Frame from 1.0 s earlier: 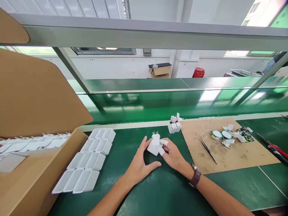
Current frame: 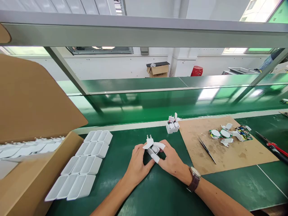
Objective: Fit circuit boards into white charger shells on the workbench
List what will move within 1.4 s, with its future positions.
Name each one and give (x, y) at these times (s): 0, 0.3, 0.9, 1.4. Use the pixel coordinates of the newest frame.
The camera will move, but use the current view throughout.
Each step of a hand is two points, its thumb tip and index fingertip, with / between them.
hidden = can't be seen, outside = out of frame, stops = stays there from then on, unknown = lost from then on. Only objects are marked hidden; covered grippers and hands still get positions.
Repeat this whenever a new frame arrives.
white charger shell with plug cap: (152, 149) (151, 147) (166, 128) (169, 129)
left hand: (153, 157)/(152, 145) (151, 154)/(147, 144) (165, 132)/(161, 123) (146, 144)/(146, 134)
right hand: (155, 154)/(152, 146) (153, 161)/(152, 154) (154, 165)/(156, 165) (156, 170)/(154, 171)

